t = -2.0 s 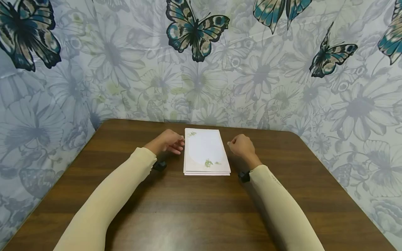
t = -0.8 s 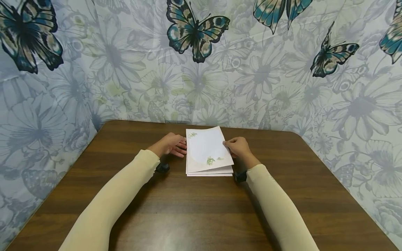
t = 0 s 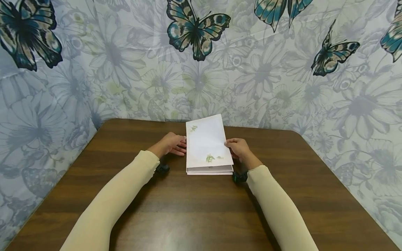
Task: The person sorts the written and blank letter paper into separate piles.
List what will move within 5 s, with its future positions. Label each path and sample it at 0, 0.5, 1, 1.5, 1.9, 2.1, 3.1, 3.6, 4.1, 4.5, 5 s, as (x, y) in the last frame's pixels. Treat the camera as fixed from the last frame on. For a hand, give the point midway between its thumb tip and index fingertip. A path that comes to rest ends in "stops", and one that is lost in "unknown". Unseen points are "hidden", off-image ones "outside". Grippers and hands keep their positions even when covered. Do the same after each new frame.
blank floral letter sheet: (207, 142) (195, 141) (167, 141) (158, 147) stops
written floral letter sheet: hidden (207, 149) (207, 149) (207, 149) (207, 149) (207, 149) (207, 149) (208, 149) (208, 148) (211, 145) (224, 143)
left hand: (185, 141) (176, 137) (147, 137) (138, 140) (136, 141) (134, 141) (186, 141) (186, 143) (186, 143) (188, 135) (204, 138)
right hand: (225, 144) (212, 140) (186, 142) (177, 148) (178, 149) (178, 148) (226, 146) (226, 147) (226, 143) (228, 142) (242, 141)

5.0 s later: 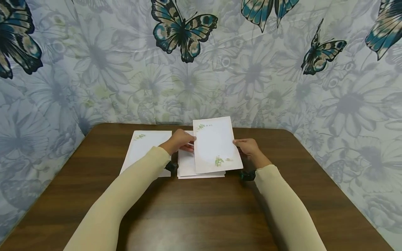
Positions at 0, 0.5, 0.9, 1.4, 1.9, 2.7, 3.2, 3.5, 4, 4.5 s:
written floral letter sheet: (216, 144) (237, 147) (249, 151) (248, 155) stops
blank floral letter sheet: (190, 160) (190, 160) (190, 160) (190, 160) (190, 160) (190, 160) (190, 160) (190, 160) (192, 149) (195, 145)
left hand: (195, 140) (217, 142) (229, 146) (229, 152) (228, 152) (220, 146) (180, 139) (176, 144) stops
right hand: (234, 142) (256, 145) (268, 151) (266, 156) (265, 154) (251, 151) (219, 149) (215, 149) (217, 145) (217, 143)

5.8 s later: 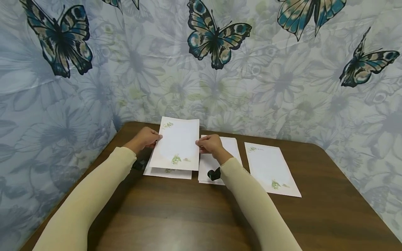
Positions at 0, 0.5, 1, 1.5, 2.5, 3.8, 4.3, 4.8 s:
blank floral letter sheet: (178, 143) (171, 150) stops
written floral letter sheet: (220, 158) (220, 158) (220, 158) (220, 158) (220, 158) (223, 154) (230, 151) (249, 153)
left hand: (160, 137) (154, 143) (153, 144) (150, 145) (204, 144) (203, 143) (207, 141) (230, 148)
right hand: (196, 143) (190, 149) (190, 152) (190, 153) (239, 151) (241, 150) (249, 148) (266, 151)

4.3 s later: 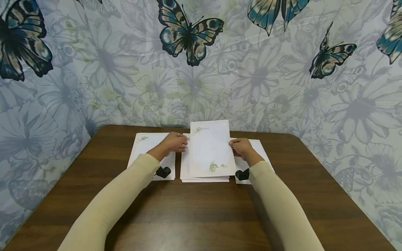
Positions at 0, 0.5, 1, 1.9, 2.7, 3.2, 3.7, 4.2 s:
written floral letter sheet: (211, 148) (230, 148) (248, 150) (255, 159) (252, 160) stops
left hand: (187, 139) (211, 145) (230, 148) (236, 154) (232, 149) (208, 136) (182, 140) (183, 141)
right hand: (229, 144) (246, 146) (266, 147) (272, 153) (269, 153) (232, 146) (222, 148) (220, 148)

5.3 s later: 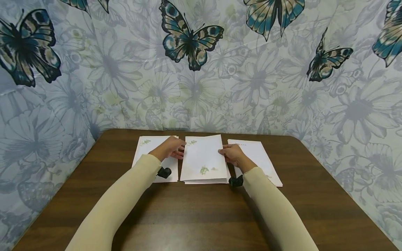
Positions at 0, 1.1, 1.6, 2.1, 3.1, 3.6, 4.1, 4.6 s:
blank floral letter sheet: (204, 157) (179, 149) (163, 147) (156, 151) (154, 157) stops
left hand: (183, 143) (163, 142) (144, 140) (138, 145) (134, 146) (143, 141) (181, 147) (186, 148)
right hand: (219, 149) (200, 146) (184, 150) (178, 153) (176, 154) (201, 146) (225, 147) (228, 149)

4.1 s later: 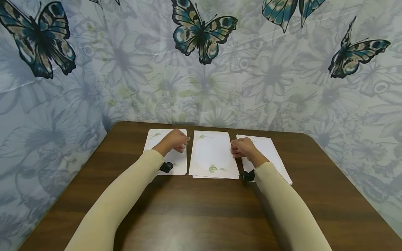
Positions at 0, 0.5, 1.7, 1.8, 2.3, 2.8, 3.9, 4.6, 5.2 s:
written floral letter sheet: (212, 153) (212, 153) (219, 145) (221, 146) (247, 149) (264, 157) (261, 161) stops
left hand: (187, 140) (193, 141) (197, 137) (200, 138) (226, 145) (243, 152) (241, 151) (236, 146) (201, 138)
right hand: (232, 143) (235, 145) (239, 143) (241, 142) (266, 143) (284, 149) (282, 150) (249, 144) (231, 146)

